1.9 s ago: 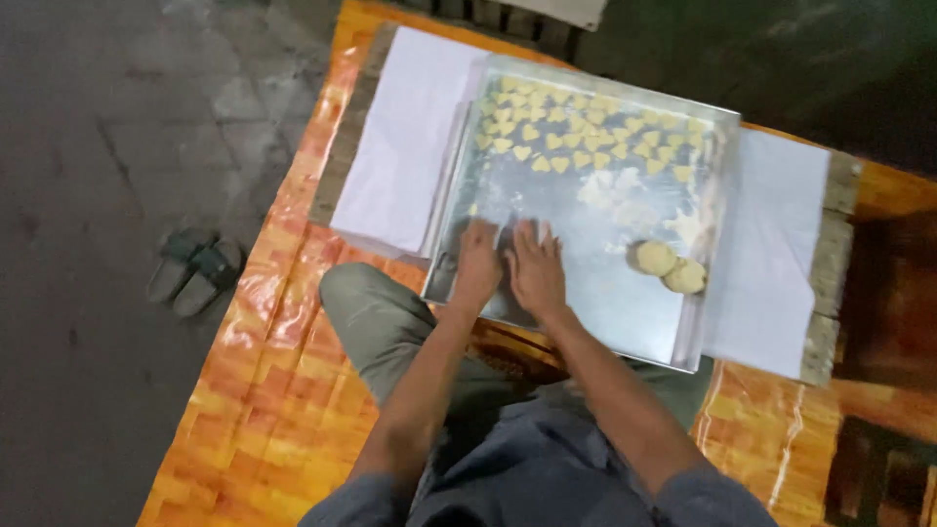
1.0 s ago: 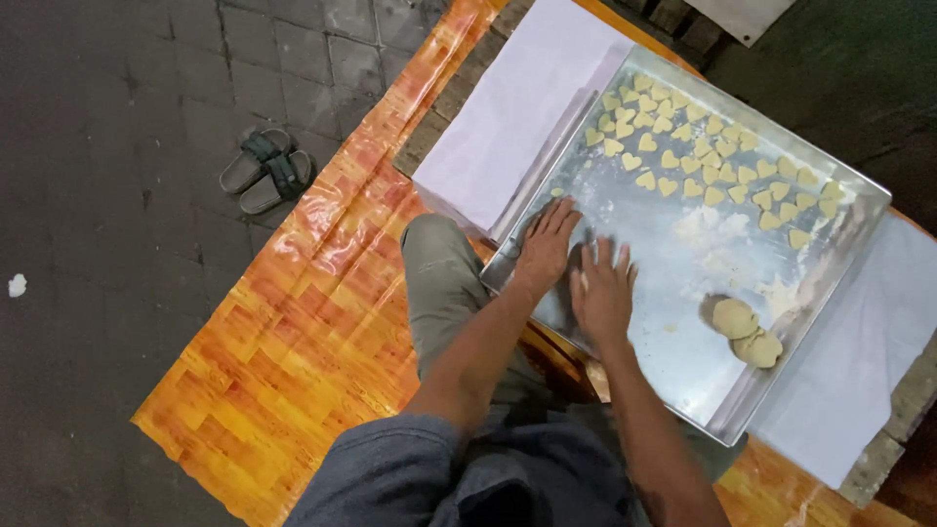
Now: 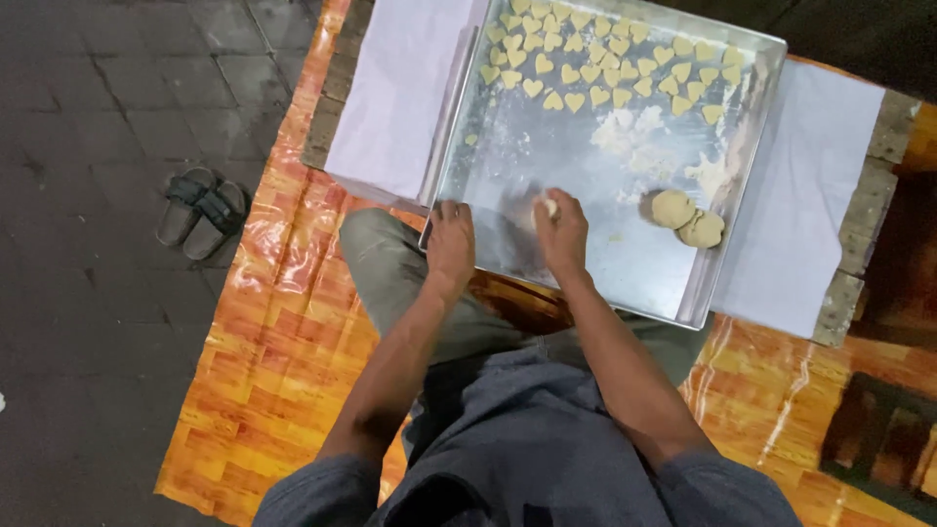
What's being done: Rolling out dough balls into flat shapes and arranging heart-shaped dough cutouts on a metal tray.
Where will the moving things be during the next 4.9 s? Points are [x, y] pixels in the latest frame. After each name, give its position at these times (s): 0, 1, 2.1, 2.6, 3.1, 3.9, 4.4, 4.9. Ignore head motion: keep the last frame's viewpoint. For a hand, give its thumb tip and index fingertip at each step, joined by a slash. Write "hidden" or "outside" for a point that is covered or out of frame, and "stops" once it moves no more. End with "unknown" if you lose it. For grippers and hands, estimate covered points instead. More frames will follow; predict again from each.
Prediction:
pale yellow dough piece: [548, 209] [530, 204] [535, 210] [535, 210] [536, 202] [538, 190] [541, 199] [544, 200]
thin gray rolling pin: [447, 117] [439, 114] [545, 204] [527, 219] [528, 212] [540, 190] [539, 201] [538, 211]
left hand: [458, 236]/[459, 215] [429, 165]/[422, 156] [488, 219]/[492, 195] [498, 220]/[501, 205] [510, 176]/[498, 143] [516, 147]/[500, 111] [546, 184]/[484, 125] [546, 181]/[487, 130]
right hand: [531, 211]/[544, 193] [522, 213]/[529, 187] [608, 219]/[617, 211] [575, 210]/[584, 233] [576, 196]/[583, 200] [586, 154]/[605, 125] [580, 178]/[592, 166] [576, 206]/[582, 182]

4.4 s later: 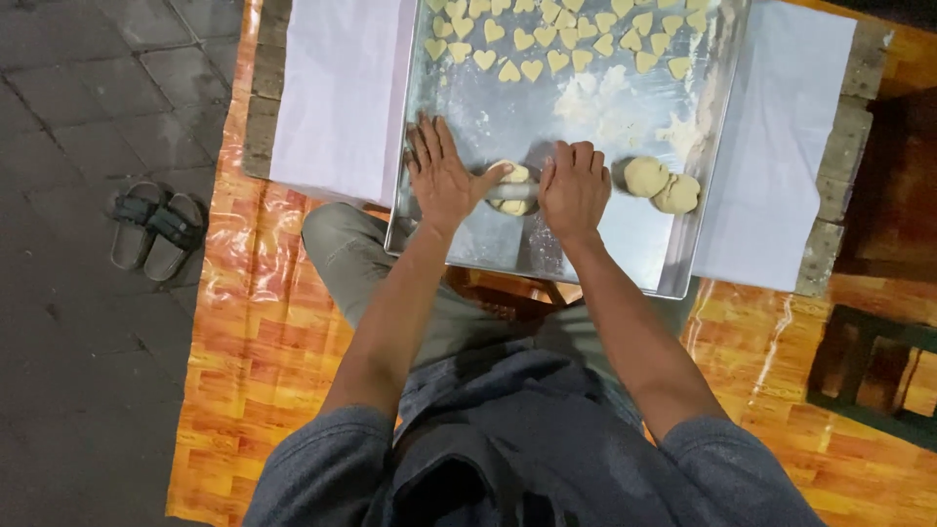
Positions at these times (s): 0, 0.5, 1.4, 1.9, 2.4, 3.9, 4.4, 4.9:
thin gray rolling pin: [508, 190] [508, 203] [503, 168] [504, 167] [506, 197] [508, 152] [506, 180] [506, 191]
left hand: [513, 171]/[439, 116] [512, 169]/[442, 121] [480, 104]/[437, 77] [479, 103]/[448, 79] [490, 163]/[453, 132] [477, 76]/[453, 43] [482, 142]/[458, 109] [480, 161]/[462, 129]
right hand: [548, 162]/[559, 147] [546, 196]/[550, 169] [541, 116]/[567, 77] [542, 113]/[564, 75] [549, 170]/[564, 134] [541, 71]/[569, 32] [543, 136]/[568, 101] [549, 162]/[568, 127]

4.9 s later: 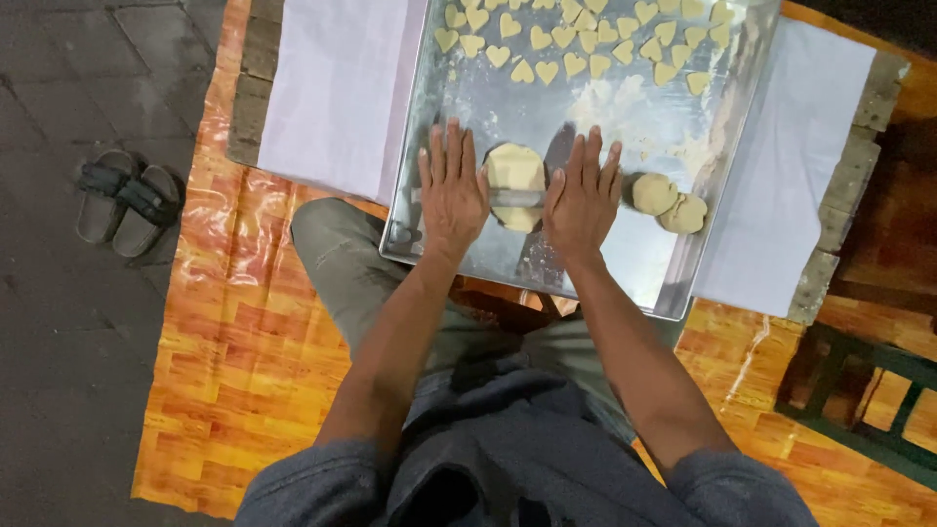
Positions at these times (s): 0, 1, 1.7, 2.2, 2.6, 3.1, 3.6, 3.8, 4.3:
pale yellow dough piece: [515, 186] [512, 175] [517, 179] [512, 182] [510, 171] [514, 176] [512, 168] stops
thin gray rolling pin: [509, 198] [511, 148] [515, 187] [509, 175] [513, 139] [511, 172] [514, 139] [515, 126] [515, 140]
left hand: [485, 164]/[468, 129] [494, 79]/[475, 39] [486, 166]/[470, 128] [483, 135]/[470, 92] [491, 72]/[473, 24] [493, 140]/[471, 96] [498, 81]/[479, 32] [500, 59]/[480, 11] [497, 87]/[473, 43]
right hand: [557, 171]/[579, 135] [560, 75]/[595, 36] [558, 164]/[583, 128] [554, 132]/[583, 96] [554, 71]/[595, 32] [559, 136]/[590, 100] [558, 80]/[598, 44] [563, 55]/[605, 19] [565, 81]/[601, 46]

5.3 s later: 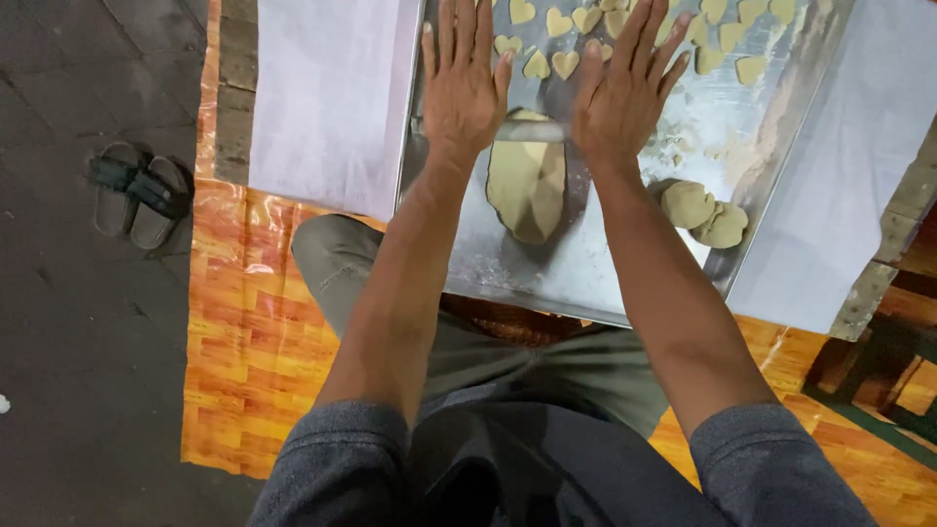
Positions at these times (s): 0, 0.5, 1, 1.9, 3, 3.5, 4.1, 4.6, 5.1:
pale yellow dough piece: [527, 176] [526, 170] [528, 175] [529, 184] [523, 192] [526, 191] [526, 192] stops
thin gray rolling pin: [529, 130] [536, 115] [527, 148] [529, 208] [522, 238] [533, 230] [534, 211] [533, 242] [536, 263]
left hand: [511, 53]/outside [506, 24]/outside [506, 96]/[471, 45] [495, 216]/[485, 180] [489, 258]/[486, 229] [505, 196]/[481, 166] [509, 157]/[475, 110] [505, 220]/[492, 177] [502, 258]/[491, 214]
right hand: [595, 46]/[648, 1] [598, 15]/outside [591, 85]/[633, 39] [578, 212]/[590, 181] [585, 246]/[591, 229] [553, 202]/[570, 184] [566, 150]/[605, 108] [564, 209]/[595, 171] [557, 252]/[588, 212]

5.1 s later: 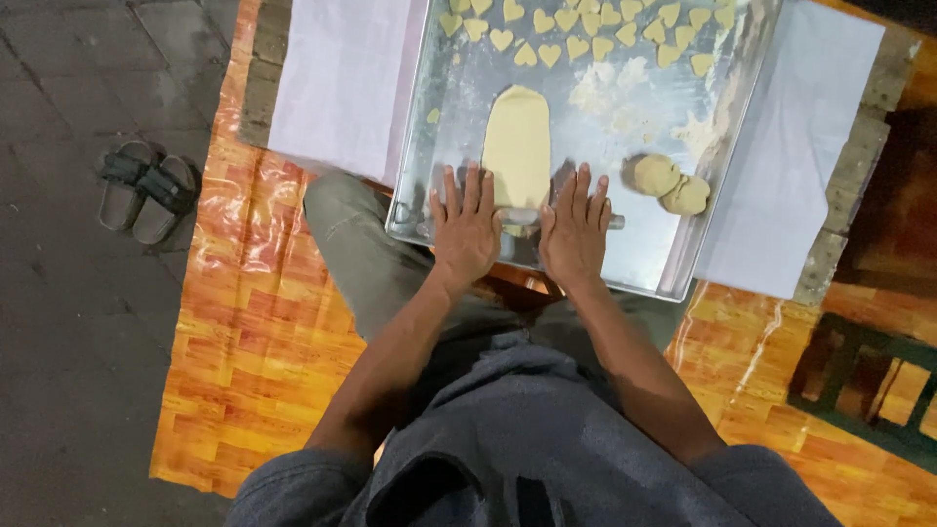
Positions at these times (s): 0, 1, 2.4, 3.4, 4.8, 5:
thin gray rolling pin: [527, 218] [524, 235] [529, 155] [532, 113] [532, 73] [531, 75]
left hand: [497, 212]/[488, 173] [491, 241]/[490, 205] [507, 131]/[497, 91] [501, 34]/outside [505, 4]/outside [504, 5]/outside
right hand: [545, 207]/[572, 173] [546, 241]/[566, 205] [558, 113]/[580, 73] [543, 57]/[575, 12] outside outside

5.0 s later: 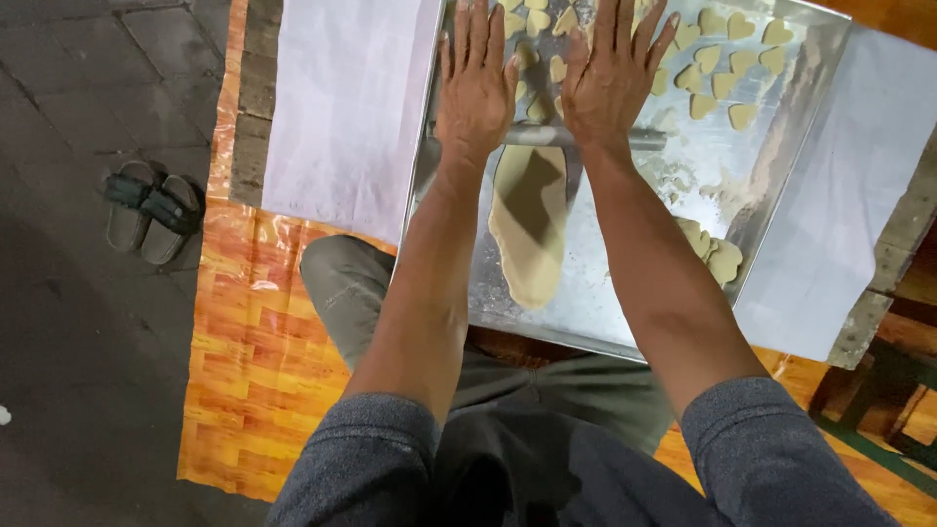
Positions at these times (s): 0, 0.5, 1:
thin gray rolling pin: [546, 136] [545, 165] [539, 218]
left hand: [515, 57]/[497, 7] [513, 122]/[480, 75] [502, 222]/[489, 186]
right hand: [575, 30]/outside [581, 92]/[626, 49] [571, 201]/[599, 165]

